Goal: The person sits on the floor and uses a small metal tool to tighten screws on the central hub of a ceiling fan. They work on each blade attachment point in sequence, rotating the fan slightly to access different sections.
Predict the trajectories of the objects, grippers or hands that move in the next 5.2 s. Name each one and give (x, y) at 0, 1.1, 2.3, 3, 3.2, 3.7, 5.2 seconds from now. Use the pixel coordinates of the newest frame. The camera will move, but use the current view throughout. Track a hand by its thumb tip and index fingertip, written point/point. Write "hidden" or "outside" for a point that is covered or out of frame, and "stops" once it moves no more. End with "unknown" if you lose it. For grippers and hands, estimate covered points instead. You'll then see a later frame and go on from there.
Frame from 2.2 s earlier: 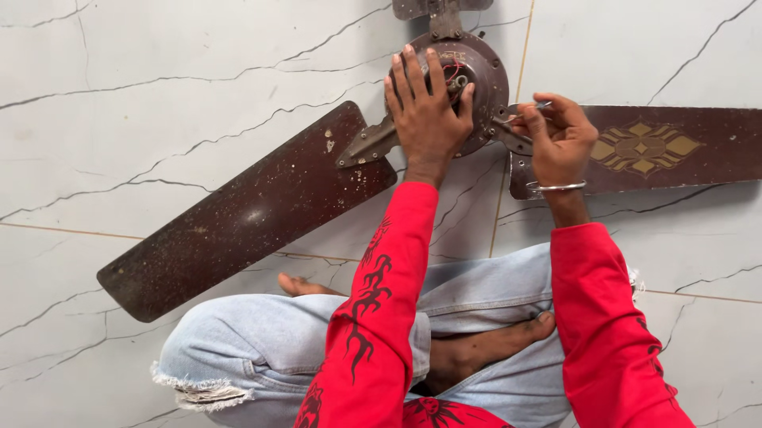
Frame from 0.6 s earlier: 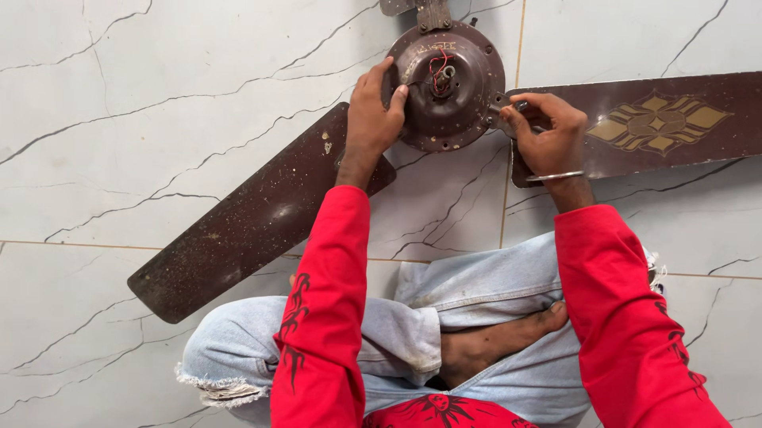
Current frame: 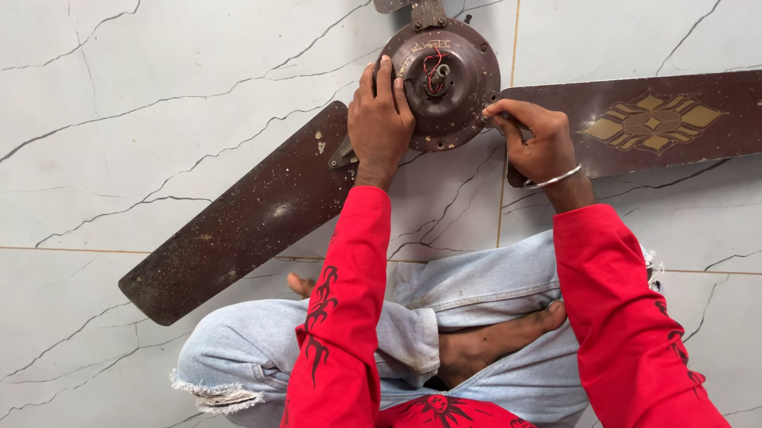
small metal screwdriver: (498, 115) (497, 113) (512, 105) (506, 108) (512, 108) (528, 114) (531, 107)
left hand: (398, 82)/(385, 58) (400, 81)/(383, 59) (442, 83)/(387, 51) (444, 88)/(385, 56) (446, 87)/(387, 56) (445, 86)/(388, 57) (447, 80)/(384, 54)
right hand: (495, 116)/(492, 106) (498, 122)/(521, 116) (514, 109)/(534, 133) (506, 120)/(520, 124) (511, 119)/(534, 122) (534, 113)/(549, 133) (529, 112)/(545, 127)

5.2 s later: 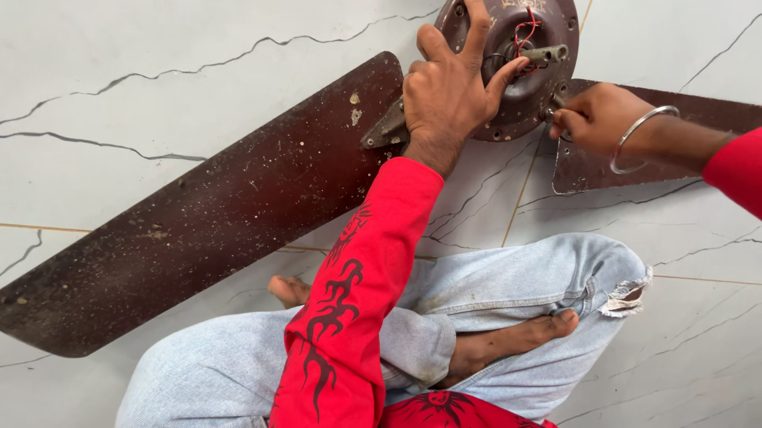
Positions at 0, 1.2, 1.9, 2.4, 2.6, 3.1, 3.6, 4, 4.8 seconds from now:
small metal screwdriver: (556, 114) (553, 108) (576, 109) (567, 111) (565, 110) (562, 113) (556, 108) stops
right hand: (557, 119)/(558, 137) (570, 126)/(578, 120) (582, 119)/(578, 114) (574, 116)/(574, 117) (571, 116)/(571, 114) (569, 122)/(588, 114) (576, 126)/(584, 112) (556, 113)/(578, 132) (592, 104)/(600, 104)

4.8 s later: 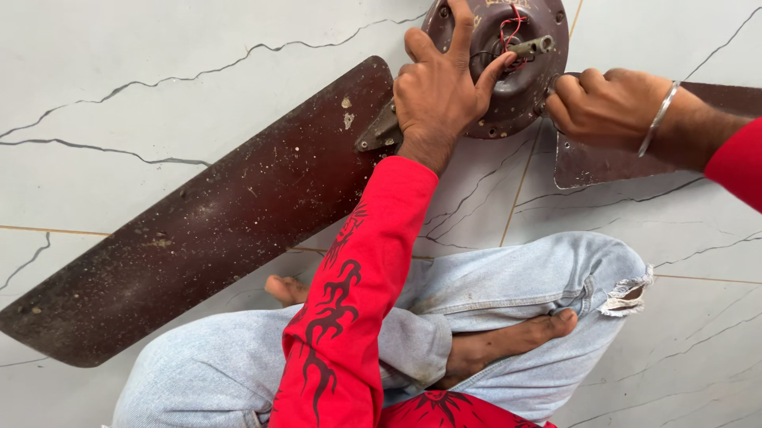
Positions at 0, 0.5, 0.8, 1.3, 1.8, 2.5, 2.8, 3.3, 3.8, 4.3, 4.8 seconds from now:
brown three-blade ceiling fan: (498, 62) (499, 64) (498, 64) (495, 61) (497, 62) (506, 61) (517, 60) (545, 74) (527, 65) stops
small metal screwdriver: (548, 106) (547, 106) (550, 111) (547, 106) (542, 107) (551, 109) (564, 117) (546, 183) (533, 178) (513, 150) (496, 126)
left hand: (511, 57)/outside (511, 59)/outside (509, 61)/outside (507, 59)/outside (509, 59)/outside (512, 59)/outside (517, 58)/outside (453, 136)/(432, 54) (446, 167)/(400, 73) (459, 162)/(430, 84) (462, 138)/(431, 102)
right hand: (585, 98)/(593, 98) (567, 118)/(583, 112) (549, 112)/(571, 128) (552, 98)/(543, 123) (569, 110)/(573, 100) (561, 114)/(559, 132) (579, 120)/(557, 131) (546, 186)/(534, 178) (528, 180)/(524, 166) (513, 152)/(508, 146) (502, 129)/(504, 126)

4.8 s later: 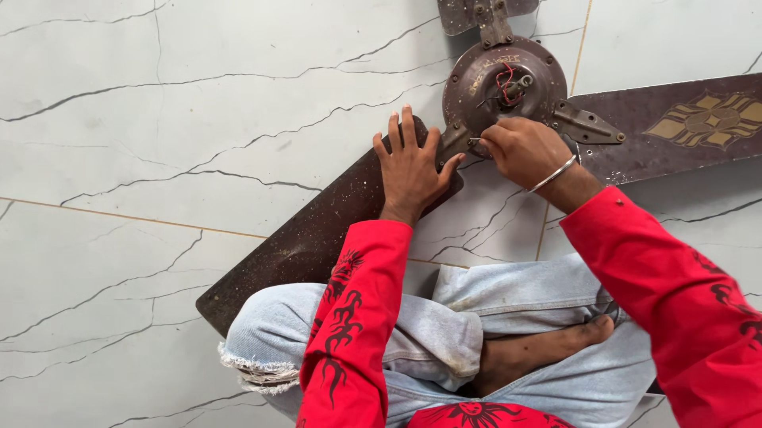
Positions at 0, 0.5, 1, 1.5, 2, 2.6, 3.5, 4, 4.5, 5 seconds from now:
right hand: (483, 143)/(488, 142) (488, 145)/(490, 139) (484, 145)/(494, 139) (481, 144)/(497, 148) (480, 147)/(487, 156) (493, 151)/(505, 150) (500, 151)/(510, 147) (490, 147)/(496, 167) (481, 151)/(495, 156) (504, 155)/(511, 151)

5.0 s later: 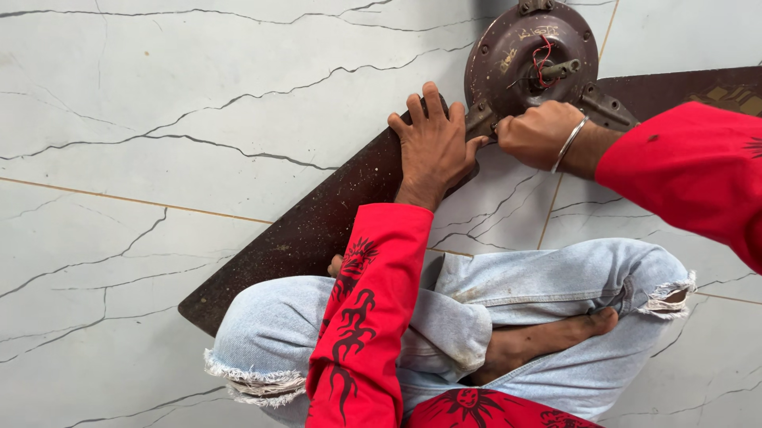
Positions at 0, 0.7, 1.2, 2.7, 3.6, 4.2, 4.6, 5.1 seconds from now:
right hand: (520, 137)/(528, 132) (503, 128)/(518, 146) (508, 129)/(512, 149) (514, 133)/(526, 131) (500, 130)/(516, 141) (517, 131)/(523, 136) (507, 132)/(510, 135) (504, 124)/(502, 146)

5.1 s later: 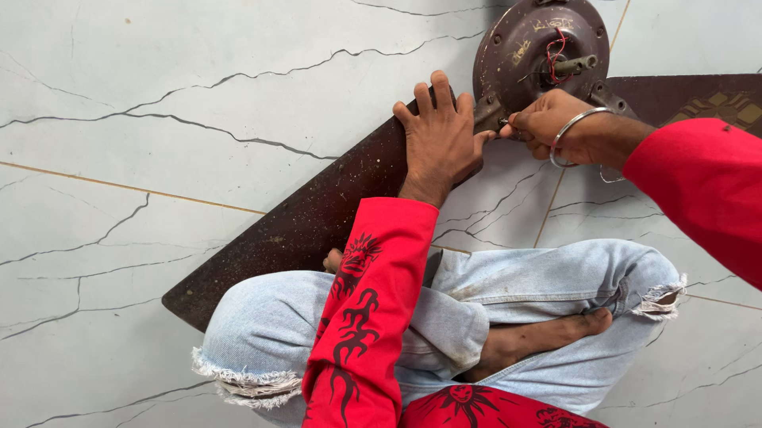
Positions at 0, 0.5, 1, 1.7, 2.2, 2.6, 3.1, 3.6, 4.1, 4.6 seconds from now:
brown three-blade ceiling fan: (543, 64) (542, 67) (544, 65) (542, 70) (533, 79) (525, 83) (519, 70) stops
small metal screwdriver: (506, 121) (504, 123) (508, 124) (524, 128) (555, 188) (543, 194) (557, 186) (551, 189) (523, 186) (524, 183)
left hand: (487, 134)/(457, 111) (488, 135)/(458, 110) (490, 133)/(457, 110) (489, 136)/(458, 108) (471, 143)/(464, 98) (459, 139)/(461, 100) (455, 130)/(455, 90) stops
right hand: (510, 116)/(507, 139) (506, 124)/(513, 149) (516, 132)/(540, 132) (526, 131)/(533, 134) (556, 187)/(551, 181) (550, 187)/(540, 178) (574, 172)/(563, 171) (565, 180)/(534, 160) (527, 183)/(516, 178) (519, 192)/(509, 168)

